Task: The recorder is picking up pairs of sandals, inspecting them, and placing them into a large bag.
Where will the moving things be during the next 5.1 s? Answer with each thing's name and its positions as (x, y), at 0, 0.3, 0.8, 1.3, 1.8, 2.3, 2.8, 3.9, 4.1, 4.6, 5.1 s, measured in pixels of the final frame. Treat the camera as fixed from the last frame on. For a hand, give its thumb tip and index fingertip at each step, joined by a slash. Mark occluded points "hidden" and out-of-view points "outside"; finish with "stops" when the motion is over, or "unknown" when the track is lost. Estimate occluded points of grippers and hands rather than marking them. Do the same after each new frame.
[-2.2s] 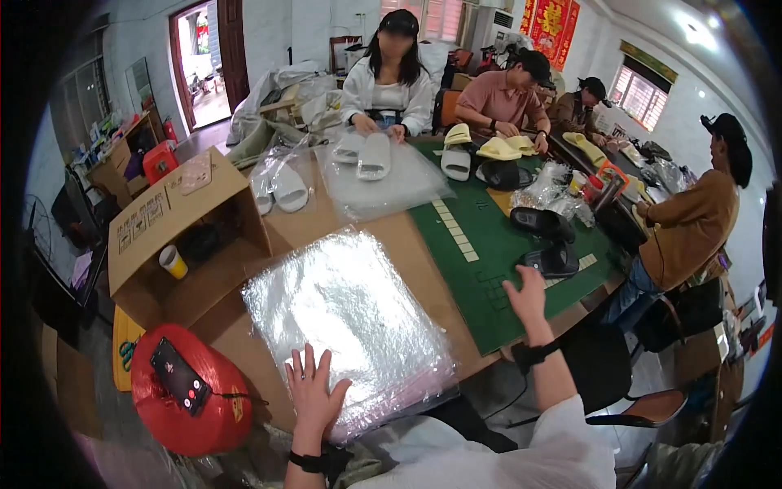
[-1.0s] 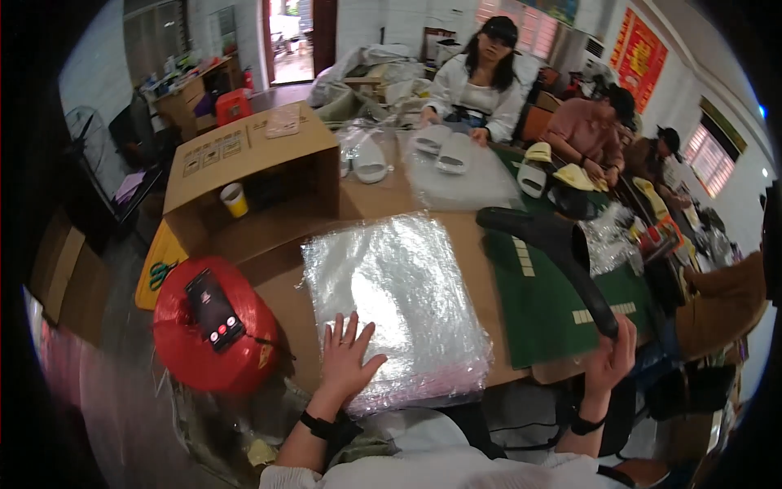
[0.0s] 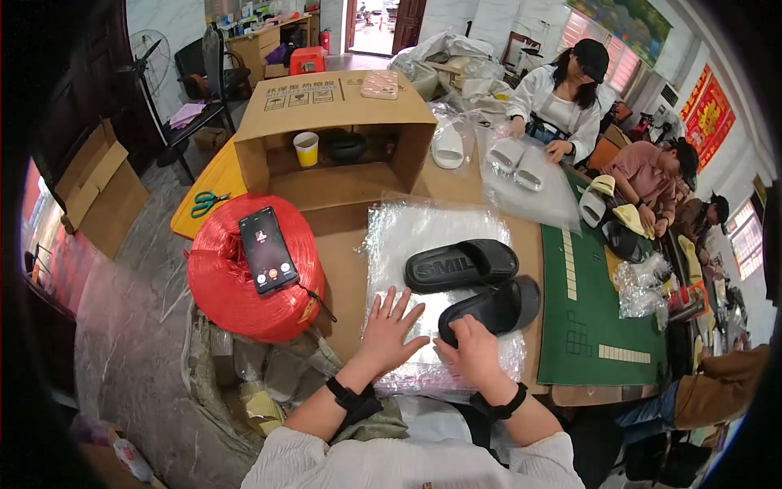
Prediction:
pair of black sandals: (477, 285) (474, 286) (477, 283) (502, 292) (513, 287) (514, 281) (555, 274) (455, 317) stops
left hand: (427, 339)/(424, 306) (426, 338)/(423, 306) (424, 338)/(421, 306) (421, 337)/(419, 306) (421, 338)/(418, 306) (422, 338)/(418, 306) (424, 337)/(419, 305) (409, 342)/(408, 312) (407, 342)/(406, 312) (409, 343)/(410, 312) (414, 339)/(413, 306)
right hand: (440, 344)/(453, 328) (448, 319)/(462, 311) (474, 271)/(501, 286) (507, 281)/(517, 285) (510, 287)/(529, 280) (513, 272)/(530, 277) (558, 275)/(564, 282) (449, 325)/(467, 321) (449, 326)/(465, 322) (488, 431)/(492, 407) (528, 445)/(537, 439)

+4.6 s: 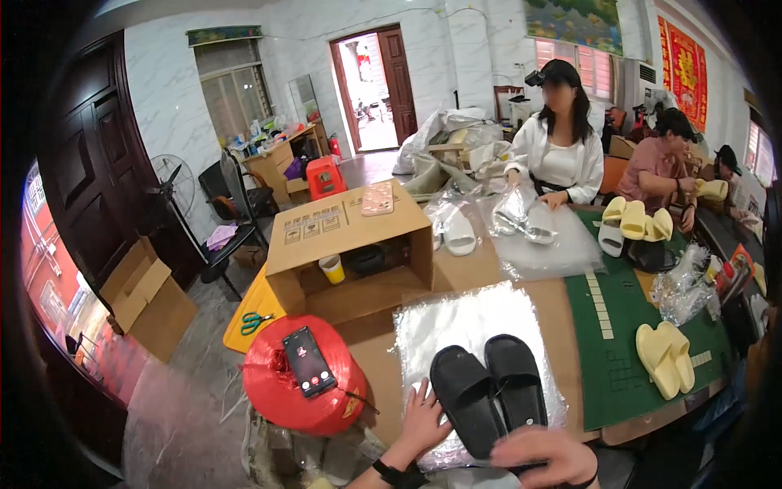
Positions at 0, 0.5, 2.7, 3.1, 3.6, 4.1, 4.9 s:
right hand: (510, 486)/(511, 465) outside/(549, 487) outside outside outside (491, 416)/(502, 395) (485, 391)/(503, 390)

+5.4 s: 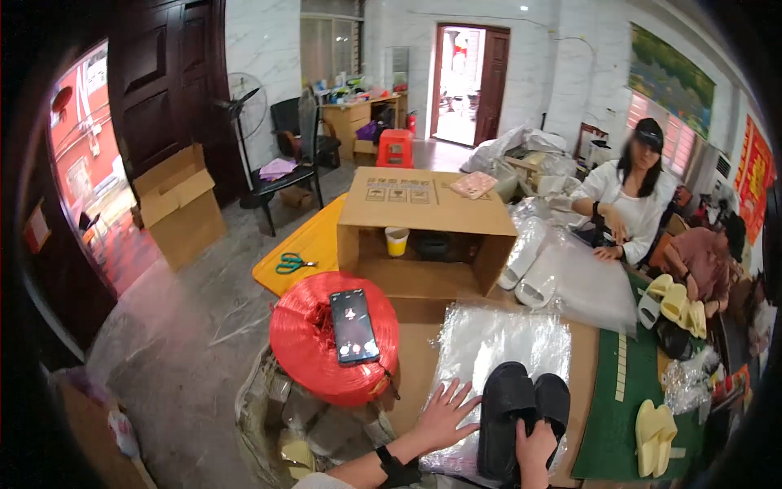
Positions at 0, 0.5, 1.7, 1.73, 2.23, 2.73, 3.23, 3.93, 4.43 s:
pair of black sandals: (522, 412) (522, 414) (570, 418) (568, 419) (512, 407) (542, 407) (598, 453) (573, 441) (585, 445)
left hand: (477, 425)/(479, 396) (477, 425)/(479, 395) (475, 430)/(477, 394) (476, 432)/(477, 394) (472, 437)/(475, 397) (478, 438)/(480, 394) (476, 439)/(485, 391) (491, 439)/(508, 402) (491, 416)/(498, 405)
right hand: (521, 422)/(535, 429) (523, 421)/(532, 432) (565, 442)/(568, 446) (562, 439)/(566, 441) (514, 415)/(525, 422) (549, 416)/(554, 431) (598, 466)/(599, 463) (573, 459)/(571, 462) (581, 463)/(582, 468)

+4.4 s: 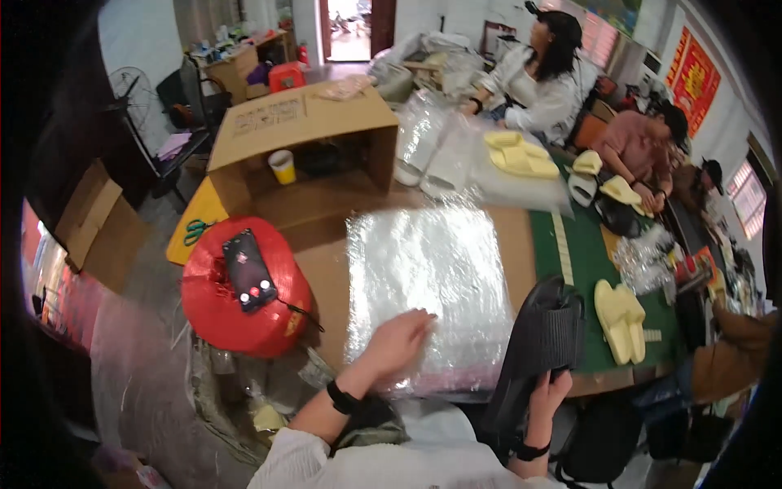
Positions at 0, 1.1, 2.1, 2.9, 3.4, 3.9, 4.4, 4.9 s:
pair of black sandals: (541, 345) (544, 362) (484, 379) (431, 281) stops
left hand: (426, 330)/(432, 316) (430, 350)/(436, 335) (461, 349)/(464, 343) (460, 365)/(466, 360) (369, 360)/(369, 327) (336, 357)/(348, 329) (375, 356)/(378, 352) (376, 333)/(368, 342)
right hand: (545, 365)/(548, 368) (544, 387)/(549, 382) (484, 390)/(502, 394) (434, 292)/(449, 301) (468, 390)/(470, 380) (488, 377)/(474, 365) (507, 357)/(507, 357) (503, 329)/(509, 331)

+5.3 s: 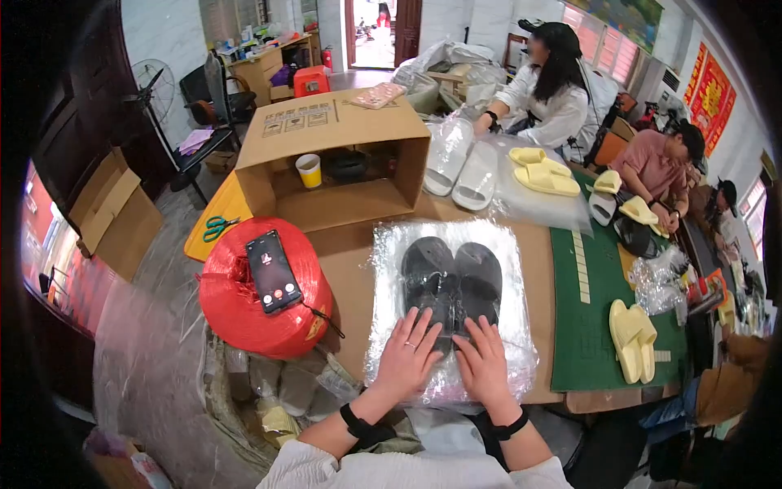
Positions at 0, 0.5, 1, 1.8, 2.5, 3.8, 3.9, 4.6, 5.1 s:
pair of black sandals: (451, 291) (451, 291) (451, 291) (448, 299) (483, 290) (250, 414) (272, 406) (283, 404) (283, 404)
clear plastic bag: (450, 293) (448, 288) (450, 288) (449, 296) (486, 285) (247, 416) (270, 407) (283, 404) (283, 404)
left hand: (431, 351)/(436, 326) (438, 349)/(431, 316) (439, 351)/(431, 317) (436, 343)/(392, 311) (443, 350)/(418, 308) (221, 410)/(224, 409) (239, 404)/(239, 403) (292, 433)/(266, 431) (371, 431)/(372, 417)
right hand: (464, 354)/(461, 337) (454, 357)/(463, 327) (464, 349)/(490, 317) (497, 339)/(522, 314) (509, 342)/(527, 315) (437, 397)/(435, 386) (441, 397)/(439, 388) (420, 420)/(416, 411) (416, 432)/(408, 417)

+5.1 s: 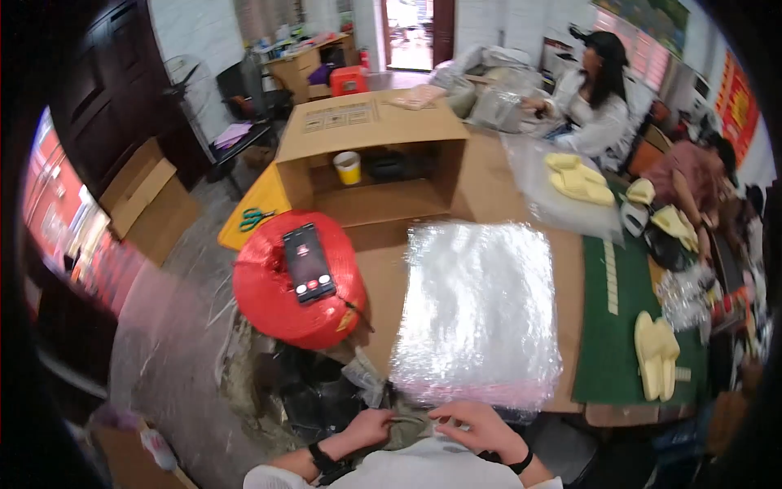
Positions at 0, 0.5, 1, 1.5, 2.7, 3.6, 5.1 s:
pair of yellow sandals: (656, 353) (656, 353) (654, 356) (609, 350) (578, 397) (526, 393) (490, 302)
clear plastic bag: (477, 313) (477, 313) (477, 313) (477, 313) (485, 311) (495, 305) (487, 319)
left hand: (393, 425)/(396, 412) (379, 438)/(385, 417) (466, 380)/(475, 344) (473, 380)/(480, 344) (486, 378)/(496, 343) (497, 369)/(515, 351) (406, 379)/(418, 362)
right hand: (439, 429)/(433, 413) (543, 379)/(546, 372) (653, 365)/(668, 365) (615, 353)/(622, 352) (580, 410)/(591, 397) (520, 404)/(530, 404) (542, 398)/(533, 382)

